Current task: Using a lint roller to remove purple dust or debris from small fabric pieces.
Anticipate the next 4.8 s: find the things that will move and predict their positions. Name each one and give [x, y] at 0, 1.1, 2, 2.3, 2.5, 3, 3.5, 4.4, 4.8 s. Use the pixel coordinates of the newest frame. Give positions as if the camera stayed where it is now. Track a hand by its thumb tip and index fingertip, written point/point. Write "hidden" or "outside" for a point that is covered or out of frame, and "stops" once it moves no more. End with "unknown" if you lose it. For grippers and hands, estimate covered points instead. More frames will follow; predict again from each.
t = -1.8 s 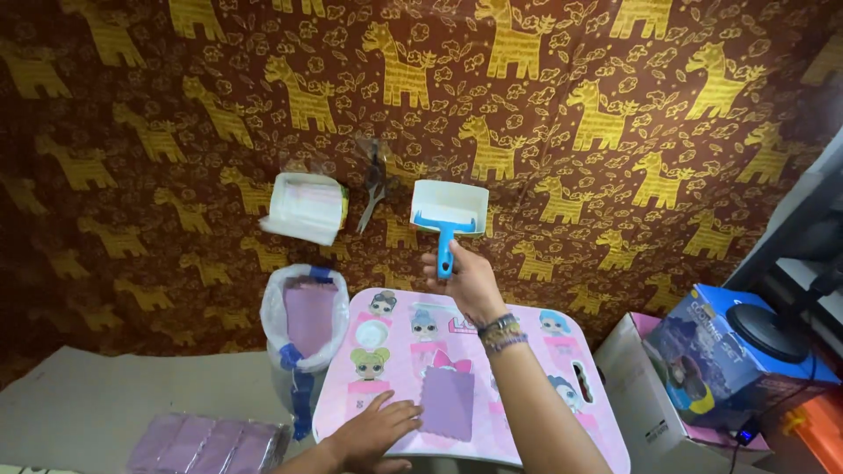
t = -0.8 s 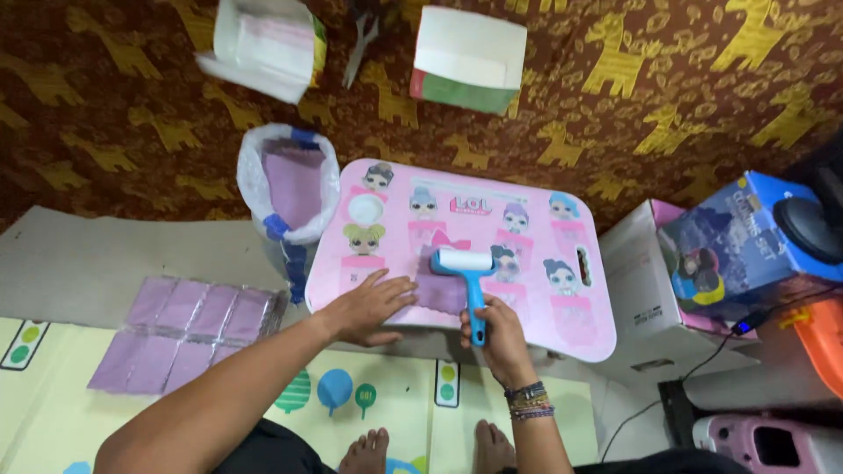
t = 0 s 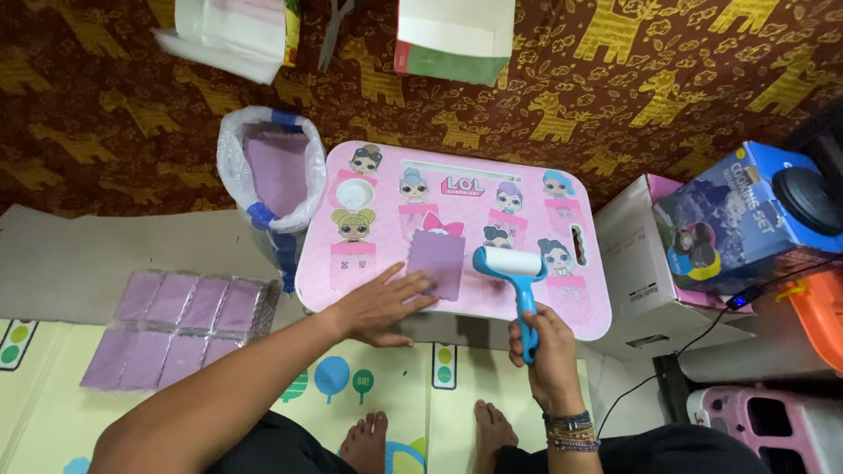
blue lint roller: [518, 282] [453, 240] [448, 229] [462, 227] [476, 236] [435, 227] [464, 237] [478, 234] [444, 265]
left hand: [410, 343]/[437, 297] [410, 342]/[426, 294] [404, 335]/[419, 299] [403, 335]/[419, 299] [401, 334]/[419, 300] [401, 332]/[417, 300] [401, 333]/[417, 300] [397, 280]/[402, 251] [394, 277]/[396, 250]
right hand: [530, 314]/[520, 307] [471, 250]/[468, 244] [473, 227]/[463, 227] [496, 224]/[482, 222] [508, 229]/[495, 229] [462, 223]/[453, 225] [496, 232]/[484, 233] [498, 248]/[494, 229] [455, 289]/[456, 268]

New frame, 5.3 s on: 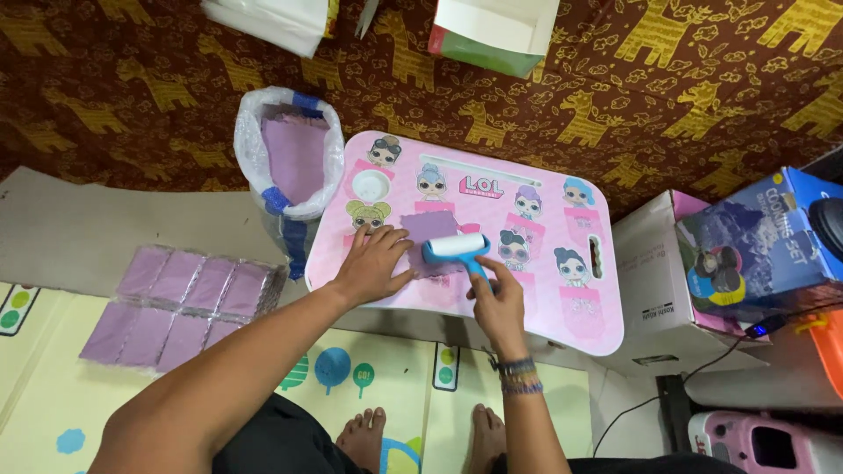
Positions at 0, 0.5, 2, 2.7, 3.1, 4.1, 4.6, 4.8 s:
blue lint roller: [465, 258] [453, 221] [466, 228] [468, 269] [461, 231] [461, 218] [594, 146] [614, 7]
left hand: [412, 276]/[410, 243] [414, 277]/[410, 242] [402, 277]/[408, 245] [408, 283]/[413, 257] [409, 284]/[414, 258] [409, 293]/[413, 267] [426, 330]/[438, 294] [431, 326]/[447, 294]
right hand: [474, 276]/[475, 259] [463, 237]/[463, 222] [476, 243]/[478, 228] [476, 291]/[480, 272] [466, 246]/[472, 232] [469, 233]/[456, 236] [597, 165]/[580, 152] [590, 75]/[585, 41]

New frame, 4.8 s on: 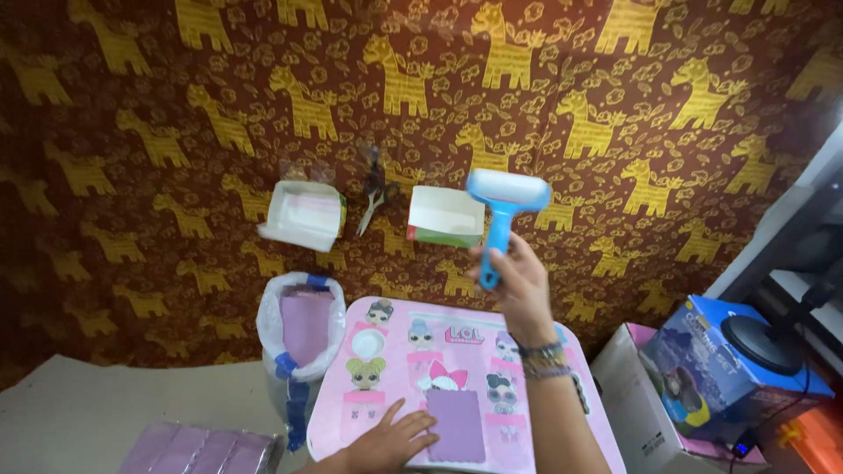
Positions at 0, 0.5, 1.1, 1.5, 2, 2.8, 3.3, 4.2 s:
blue lint roller: [503, 213] [445, 235] [439, 241] stops
small purple cloth: [456, 425] [456, 425] [452, 421] [446, 428] [446, 416] [447, 419] [446, 419] [442, 409]
left hand: outside/[432, 440] [415, 453]/[437, 434] outside/[436, 423] [413, 472]/[432, 429] [433, 439]/[423, 426] [431, 426]/[417, 427] [430, 427]/[414, 429] [433, 436]/[427, 407]
right hand: [495, 251]/[491, 232] [447, 251]/[437, 247] [468, 447]/[462, 397] [471, 473]/[459, 433] [469, 424]/[471, 423] [469, 424]/[478, 400] [468, 427]/[465, 416] [462, 400]/[450, 383]

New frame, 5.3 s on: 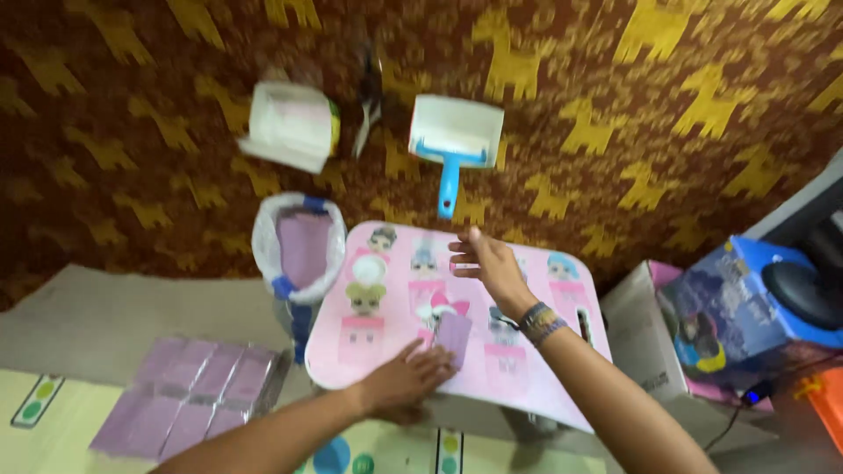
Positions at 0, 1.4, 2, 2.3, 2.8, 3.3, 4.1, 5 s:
blue lint roller: [450, 166] [478, 333] [459, 323] [455, 323] [479, 329] [461, 318] [459, 310] [465, 315]
left hand: [426, 415]/[450, 368] [409, 442]/[444, 418] [416, 429]/[446, 404] [424, 426]/[450, 378] [422, 425]/[447, 378] [419, 426]/[445, 378] [417, 423]/[444, 378] [415, 408]/[435, 376]
right hand: [471, 235]/[456, 241] [504, 343]/[495, 333] [485, 330]/[479, 323] [479, 330]/[471, 324] [507, 336]/[499, 329] [486, 327]/[480, 318] [482, 320]/[477, 313] [475, 336]/[475, 324]

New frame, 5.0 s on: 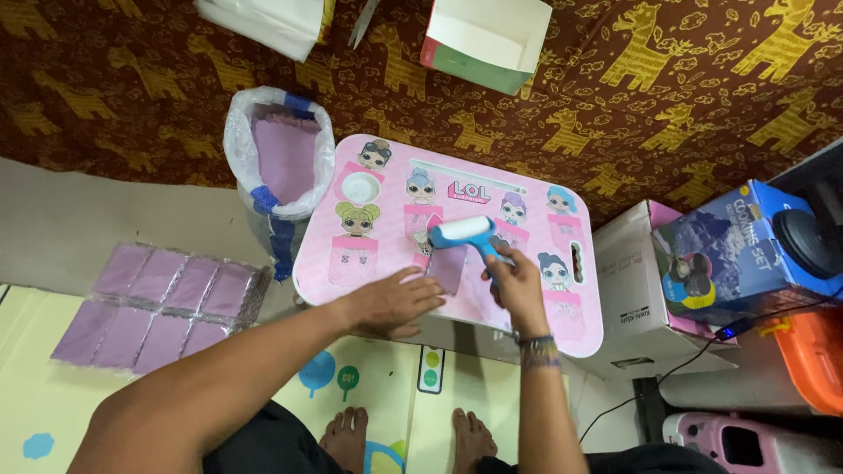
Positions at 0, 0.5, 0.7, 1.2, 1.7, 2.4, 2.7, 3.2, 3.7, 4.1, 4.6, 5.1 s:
blue lint roller: [474, 240] [470, 288] [472, 300] [473, 265] [463, 245] [465, 263] [466, 287] [503, 269] [467, 251] [461, 236] [462, 230] [492, 237]
left hand: [419, 329]/[441, 298] [412, 293]/[419, 275] [413, 299]/[423, 279] [410, 327]/[433, 294] [412, 327]/[432, 295] [413, 304]/[411, 289] [413, 300]/[403, 288] [426, 325]/[438, 297] [434, 343]/[453, 301] [434, 339]/[452, 296] [418, 332]/[445, 296] [399, 327]/[419, 280]
right hand: [486, 262]/[485, 249] [475, 316]/[478, 304] [480, 328]/[483, 316] [487, 283]/[486, 275] [476, 259]/[477, 253] [468, 284]/[473, 276] [461, 315]/[470, 303] [508, 293]/[511, 283] [476, 270]/[478, 266] [469, 255]/[472, 249] [470, 248]/[473, 243] [509, 235]/[491, 238]

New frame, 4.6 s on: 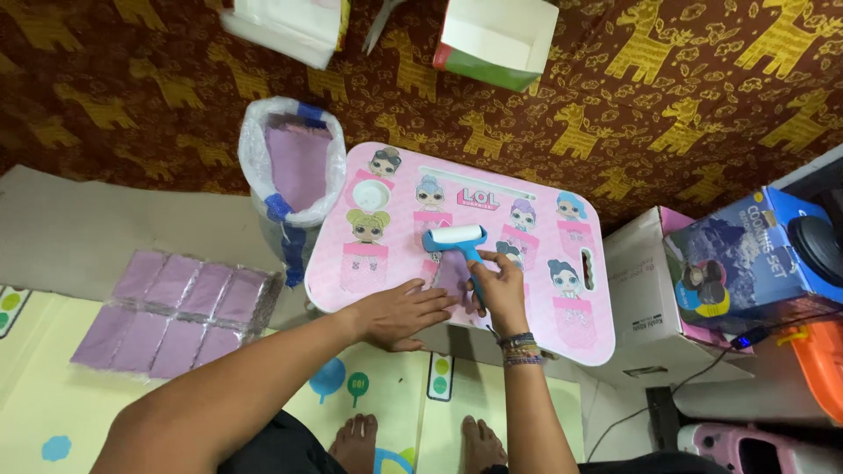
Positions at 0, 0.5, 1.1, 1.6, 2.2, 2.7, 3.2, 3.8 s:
blue lint roller: [462, 246] [493, 253] [543, 58] [515, 94] stops
clear plastic sleeve: hidden hidden hidden hidden hidden hidden [272, 65] [437, 299]
left hand: [420, 347]/[446, 311] [401, 342]/[421, 295] [398, 315]/[421, 292] [398, 343]/[421, 296] [345, 186]/[352, 186] [257, 72]/[285, 33] [270, 73]/[272, 60] [427, 304]/[432, 298]
right hand: [471, 264]/[475, 259] [510, 251]/[492, 253] [513, 112]/[509, 80] [529, 103]/[496, 107] [536, 238]/[534, 245] [520, 256]/[534, 262] [519, 260]/[534, 268] [510, 263]/[506, 250]

